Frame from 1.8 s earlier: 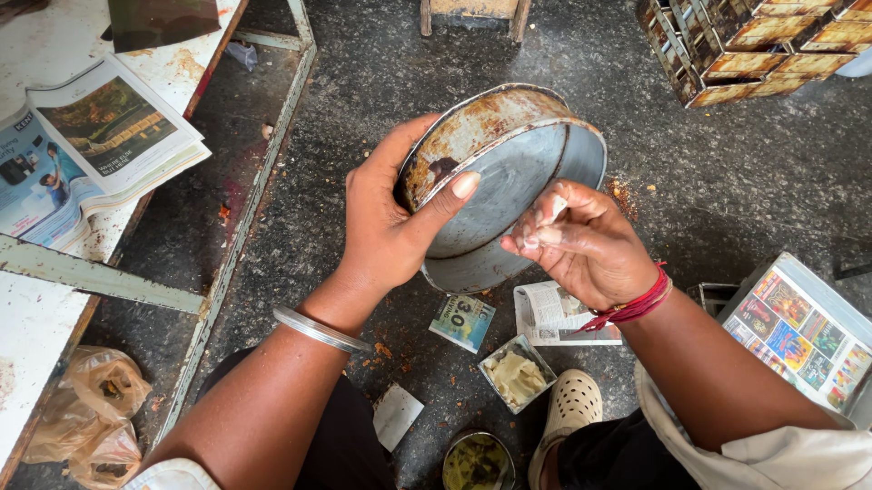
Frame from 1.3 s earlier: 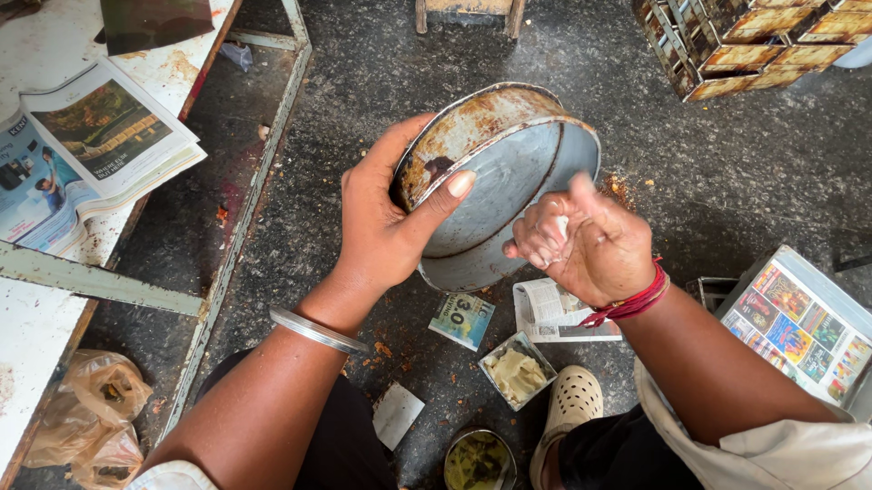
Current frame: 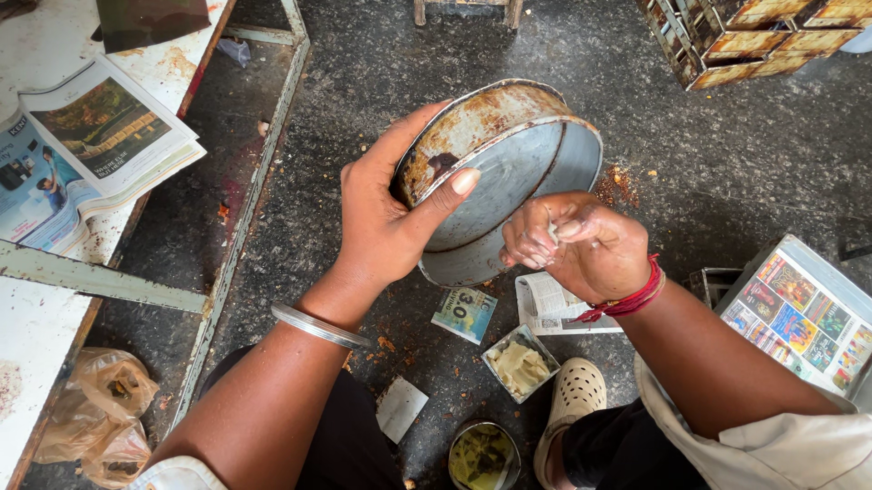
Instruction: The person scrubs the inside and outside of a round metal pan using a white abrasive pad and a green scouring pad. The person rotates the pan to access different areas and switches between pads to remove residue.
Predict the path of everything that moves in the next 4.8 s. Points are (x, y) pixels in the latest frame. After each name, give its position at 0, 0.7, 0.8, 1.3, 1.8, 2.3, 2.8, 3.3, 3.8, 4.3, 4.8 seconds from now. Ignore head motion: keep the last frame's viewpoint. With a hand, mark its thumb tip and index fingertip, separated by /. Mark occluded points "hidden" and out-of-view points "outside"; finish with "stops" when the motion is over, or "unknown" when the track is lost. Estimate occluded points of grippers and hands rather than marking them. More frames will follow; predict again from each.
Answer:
round metal pan: (500, 182) (501, 183) (497, 180) (516, 153) (513, 200) (502, 201) (500, 217) (500, 198) (449, 199) (498, 131) (519, 170)
left hand: (475, 178)/(446, 109) (478, 177)/(450, 111) (475, 173)/(447, 110) (461, 165)/(436, 100) (476, 195)/(463, 126) (483, 197)/(454, 136) (482, 225)/(476, 149) (484, 210)/(470, 131) (421, 153)/(387, 96) (426, 159)/(408, 111) (471, 183)/(447, 131)
right hand: (574, 227)/(563, 251) (534, 199)/(550, 246) (542, 192)/(558, 246) (433, 303)/(434, 231) (477, 314)/(483, 256) (509, 298)/(498, 245) (492, 295)/(475, 269) (476, 290)/(459, 258) (465, 309)/(425, 283) (448, 275)/(434, 229) (432, 303)/(421, 236)

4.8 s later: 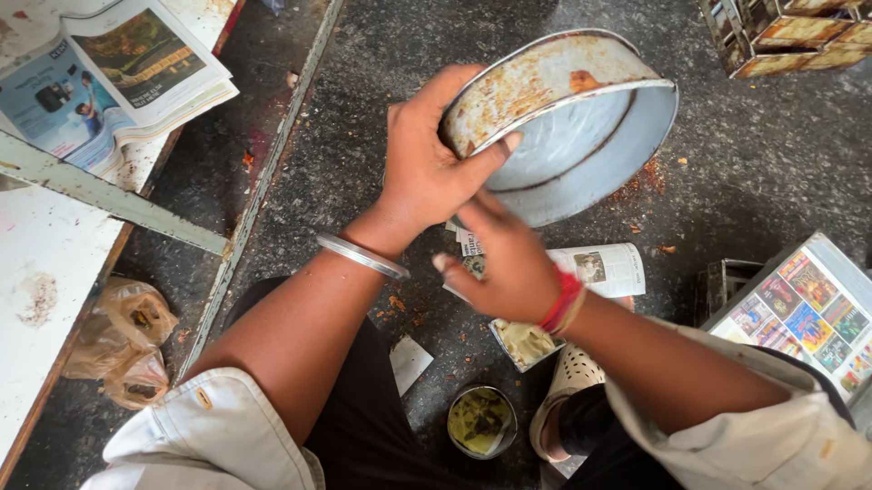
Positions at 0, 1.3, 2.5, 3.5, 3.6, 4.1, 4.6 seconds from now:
round metal pan: (560, 128) (533, 118) (517, 107) (484, 142) (481, 153) (523, 30) (478, 130)
left hand: (508, 137)/(491, 80) (502, 128)/(480, 64) (449, 115)/(451, 69) (466, 104)/(442, 70) (468, 110)/(444, 73) (495, 104)/(449, 24) (464, 102)/(451, 75)
right hand: (452, 257)/(449, 189) (477, 265)/(459, 206) (486, 223)/(465, 194) (462, 258)/(454, 227) (452, 263)/(433, 235) (492, 187)/(485, 170) (489, 228)/(480, 196)

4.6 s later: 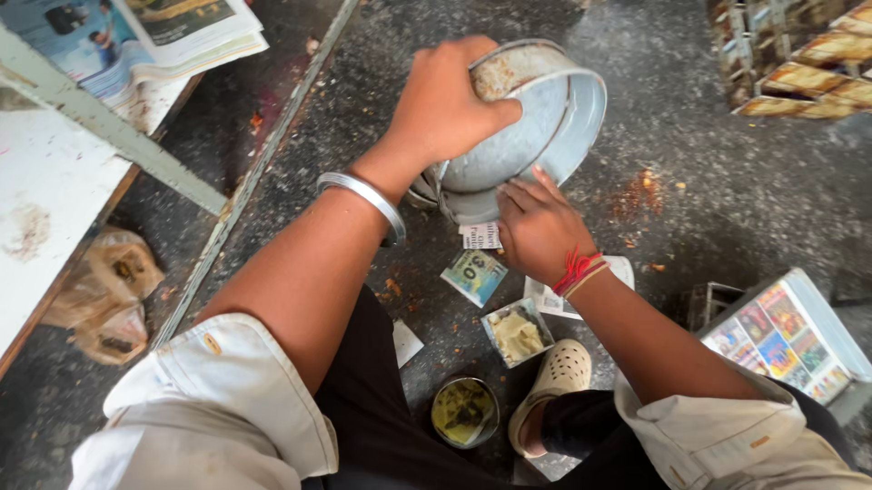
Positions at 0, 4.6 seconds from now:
right hand: (506, 227)/(502, 196) (448, 322)/(456, 307)

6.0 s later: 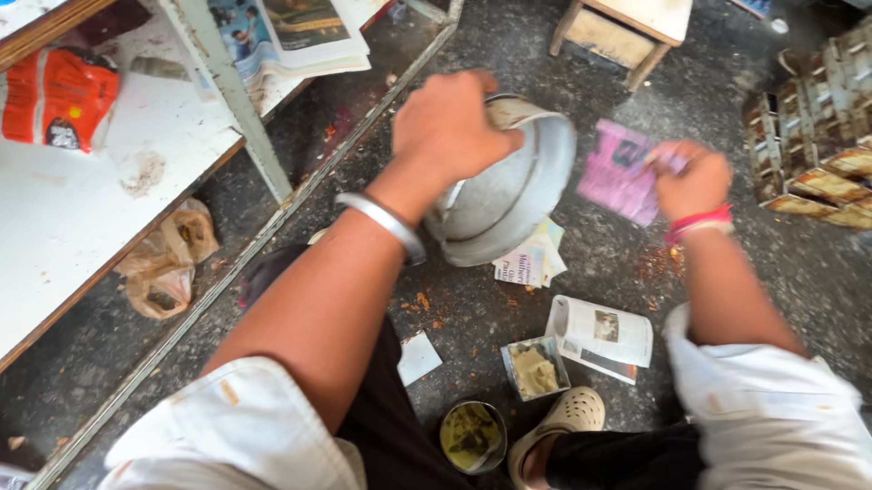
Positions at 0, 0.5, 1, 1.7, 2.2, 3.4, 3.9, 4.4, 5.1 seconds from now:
round metal pan: (501, 180) (463, 165) (478, 154) (485, 152) (494, 144) (503, 198) (512, 205) stops
small paper piece, teal with '3.0' on one side and pink on the other: (625, 171) (503, 275) (501, 263) stops
light blue and yellow paper sheet: (548, 245) (548, 245) (548, 245) (548, 245) (551, 126) (685, 140) (724, 128) (733, 138) (680, 169)
green printed paper sheet with maroon back: hidden hidden hidden hidden hidden (632, 154) (629, 160) (628, 161) (633, 200)
left hand: (518, 139)/(489, 89) (484, 129)/(459, 70) (485, 139)/(466, 77) (477, 155)/(463, 94) (487, 150)/(476, 88) (522, 183)/(526, 118) (522, 194)/(530, 127) stops
right hand: (659, 162)/(654, 156) (519, 270)/(513, 257) (523, 266)/(524, 258) (514, 213)/(515, 187) (526, 205)/(524, 201) (660, 183)/(687, 144) (652, 178)/(680, 144) (642, 177)/(661, 157) (642, 168)/(661, 166)

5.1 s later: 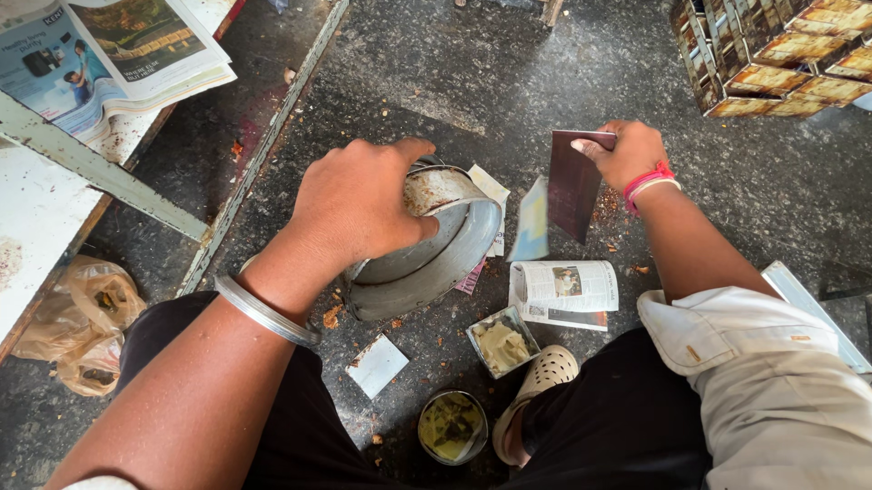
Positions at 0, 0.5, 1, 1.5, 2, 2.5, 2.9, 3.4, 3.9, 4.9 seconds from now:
round metal pan: (424, 242) (402, 212) (467, 169) (481, 172) (505, 164) (510, 171) (513, 172) (504, 145) (511, 176) (501, 154)
light blue and yellow paper sheet: (530, 223) (533, 278) stops
green printed paper sheet with maroon back: (575, 182) (575, 171) (542, 141) (521, 144) (517, 148) (506, 169) (507, 171) (493, 150) (503, 170) (495, 143)
left hand: (427, 231)/(424, 148) (404, 178)/(381, 111) (453, 147)/(420, 123) (473, 152)/(443, 128) (481, 152)/(451, 118) (470, 154)/(455, 118) (467, 155)/(457, 120) (420, 118)/(427, 106) (442, 139)/(447, 118) (421, 122)/(429, 88)
right hand: (577, 148)/(597, 140) (589, 130)/(595, 129) (534, 141)/(533, 122) (478, 180)/(475, 162) (471, 202)/(464, 173) (480, 200)/(492, 115) (467, 213)/(481, 118) (562, 129)/(582, 63) (478, 239)/(446, 187) (484, 243)/(437, 238)

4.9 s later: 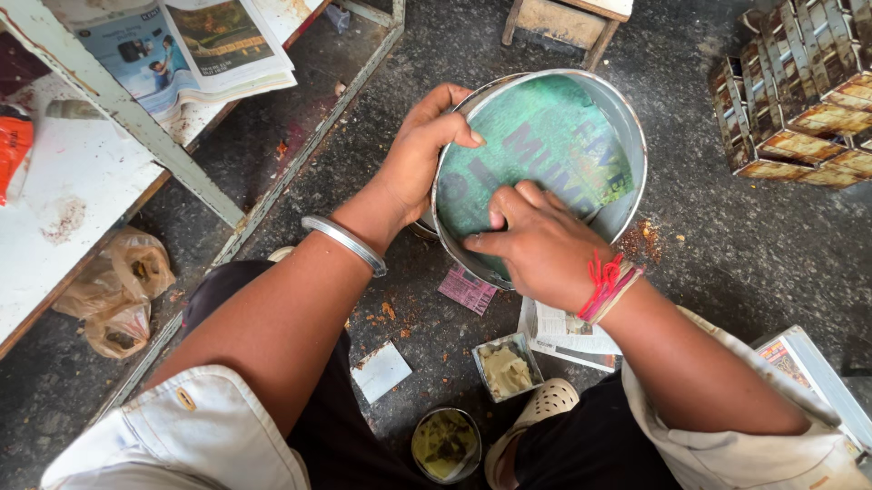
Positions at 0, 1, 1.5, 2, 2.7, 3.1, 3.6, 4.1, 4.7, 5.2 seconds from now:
round metal pan: (538, 177) (563, 153) (544, 175) (533, 183) (519, 187) (513, 176) (528, 151) (542, 163) (522, 153) (536, 172)
green printed paper sheet with maroon back: (534, 166) (560, 148) (541, 178) (533, 186) (515, 190) (514, 176) (528, 153) (538, 168) (520, 151) (531, 172)
left hand: (469, 139)/(480, 110) (484, 140)/(496, 82) (502, 151)/(495, 97) (507, 157)/(497, 106) (505, 145)/(486, 102) (501, 135)/(472, 94) (502, 130)/(477, 72) (518, 153)/(505, 89) (495, 128)/(475, 73) (513, 159)/(502, 85)
right hand: (511, 258)/(468, 247) (491, 236)/(459, 209) (508, 258)/(463, 227) (507, 258)/(477, 247) (543, 227)/(530, 226) (525, 227)/(535, 150) (524, 184)/(559, 141) (537, 181)/(575, 138) (507, 205)/(557, 145) (528, 188)/(574, 140)

